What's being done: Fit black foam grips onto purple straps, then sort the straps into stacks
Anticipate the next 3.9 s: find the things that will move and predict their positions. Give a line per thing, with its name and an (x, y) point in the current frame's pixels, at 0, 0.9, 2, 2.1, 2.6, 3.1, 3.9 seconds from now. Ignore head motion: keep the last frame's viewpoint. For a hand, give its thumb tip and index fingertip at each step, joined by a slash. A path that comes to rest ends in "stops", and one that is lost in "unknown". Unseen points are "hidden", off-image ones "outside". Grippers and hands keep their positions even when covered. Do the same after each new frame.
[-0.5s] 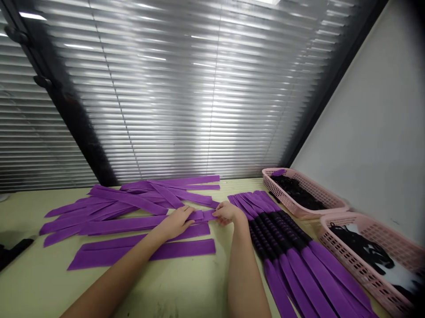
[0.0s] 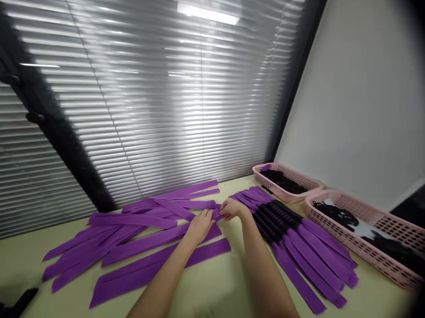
purple strap: (161, 238) (163, 235) (162, 237) (161, 238) (174, 219) (168, 222) (168, 228)
left hand: (213, 219)/(214, 212) (214, 220)/(215, 212) (217, 224)/(212, 208) (214, 223)/(210, 206) (164, 228)/(170, 223) (147, 233)/(152, 228) (149, 240)/(152, 233)
right hand: (217, 215)/(221, 212) (217, 210)/(220, 213) (216, 211)/(218, 211) (213, 207)/(216, 208) (212, 213)/(215, 215) (208, 221)/(212, 213) (214, 219)/(215, 212)

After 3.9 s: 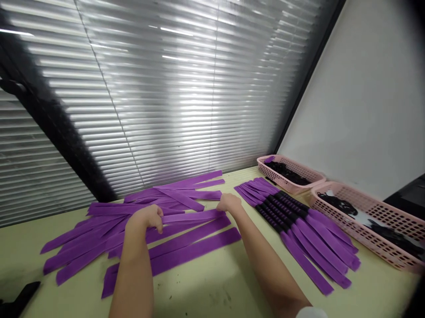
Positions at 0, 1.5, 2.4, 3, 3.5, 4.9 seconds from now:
purple strap: (176, 219) (169, 230) stops
bunch of purple straps: (133, 209) (133, 209) (151, 209) (157, 209) (155, 208) (147, 187)
left hand: (158, 231)/(160, 225) (130, 254)/(149, 230) (159, 217)/(160, 200) (154, 216)/(154, 203) (153, 216)/(155, 202) (132, 195)/(130, 180)
right hand: (222, 210)/(222, 203) (202, 227)/(192, 215) (188, 203)/(192, 200) (180, 205)/(174, 197) (161, 216)/(155, 201) (167, 168)/(165, 175)

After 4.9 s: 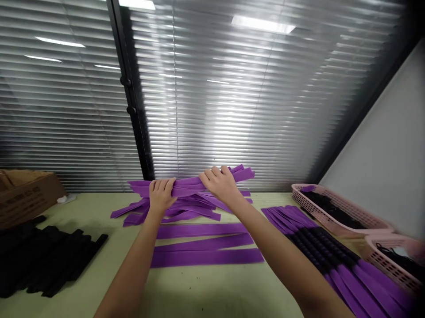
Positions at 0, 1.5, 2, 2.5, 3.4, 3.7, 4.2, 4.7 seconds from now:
bunch of purple straps: (188, 186) (211, 162) (154, 242) (194, 245) outside stops
right hand: (209, 175)/(206, 179) (247, 143)/(239, 141) unknown

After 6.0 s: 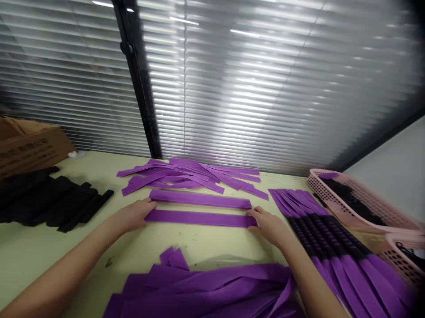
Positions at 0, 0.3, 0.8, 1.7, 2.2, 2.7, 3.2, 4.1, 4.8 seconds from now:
bunch of purple straps: (206, 292) (206, 292) (206, 292) (215, 286) (212, 273) (221, 317) (227, 258) (193, 256) (184, 262)
left hand: (142, 221)/(155, 212) (137, 220)/(149, 210) (138, 218)/(148, 210) outside/(209, 285) outside (204, 283)/(213, 272) (203, 172)/(208, 135) (154, 286)/(159, 270) (186, 274)/(184, 268)
right hand: (253, 226)/(248, 214) (255, 225)/(250, 215) (254, 227)/(249, 214) (239, 300)/(241, 281) (238, 308)/(240, 290) outside (254, 290)/(249, 278) (218, 278)/(213, 262) (195, 283)/(195, 248)

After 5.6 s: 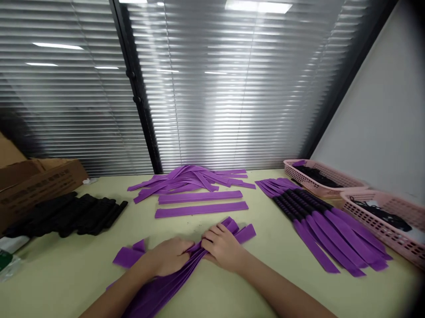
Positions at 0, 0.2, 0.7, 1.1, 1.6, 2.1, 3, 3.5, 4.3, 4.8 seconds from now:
bunch of purple straps: (193, 254) (195, 246) (202, 242) (198, 242) (196, 245) (194, 242) (173, 245) (174, 246) (171, 228) (181, 206)
left hand: (191, 252)/(192, 260) (168, 249)/(172, 254) (145, 217)/(157, 215) (165, 227)/(170, 222) (176, 249)/(168, 257) (178, 247)/(177, 240) (189, 241)/(191, 238) (195, 242)/(198, 240) (158, 205)/(150, 205) (181, 156)/(172, 158)
right hand: (201, 258)/(203, 247) (207, 248)/(209, 240) (214, 242)/(214, 238) (215, 240)/(214, 241) (213, 243)/(212, 238) (217, 236)/(215, 237) (209, 244)/(211, 233) (205, 240)/(207, 235) (202, 248)/(199, 248) (175, 231)/(177, 196)

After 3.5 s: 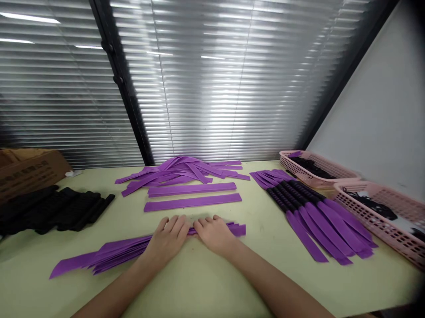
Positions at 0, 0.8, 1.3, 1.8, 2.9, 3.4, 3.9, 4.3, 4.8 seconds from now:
bunch of purple straps: (163, 240) (157, 224) (164, 202) (172, 203) (180, 186) (176, 178) (198, 168) (204, 163) (192, 163)
left hand: (185, 236)/(189, 234) (141, 200)/(134, 199) (162, 144)/(153, 147) (120, 100)/(140, 121) (176, 105)/(165, 77) (199, 111)/(189, 114) (211, 216)/(206, 190) (211, 209)/(204, 198) (205, 215)/(197, 212)
right hand: (195, 233)/(198, 228) (189, 245)/(188, 243) (157, 229)/(163, 190) (164, 212)/(165, 199) (166, 189)/(169, 181) (157, 189)/(167, 177) (174, 167)/(185, 166) (177, 163)/(187, 157) (166, 171)/(179, 161)

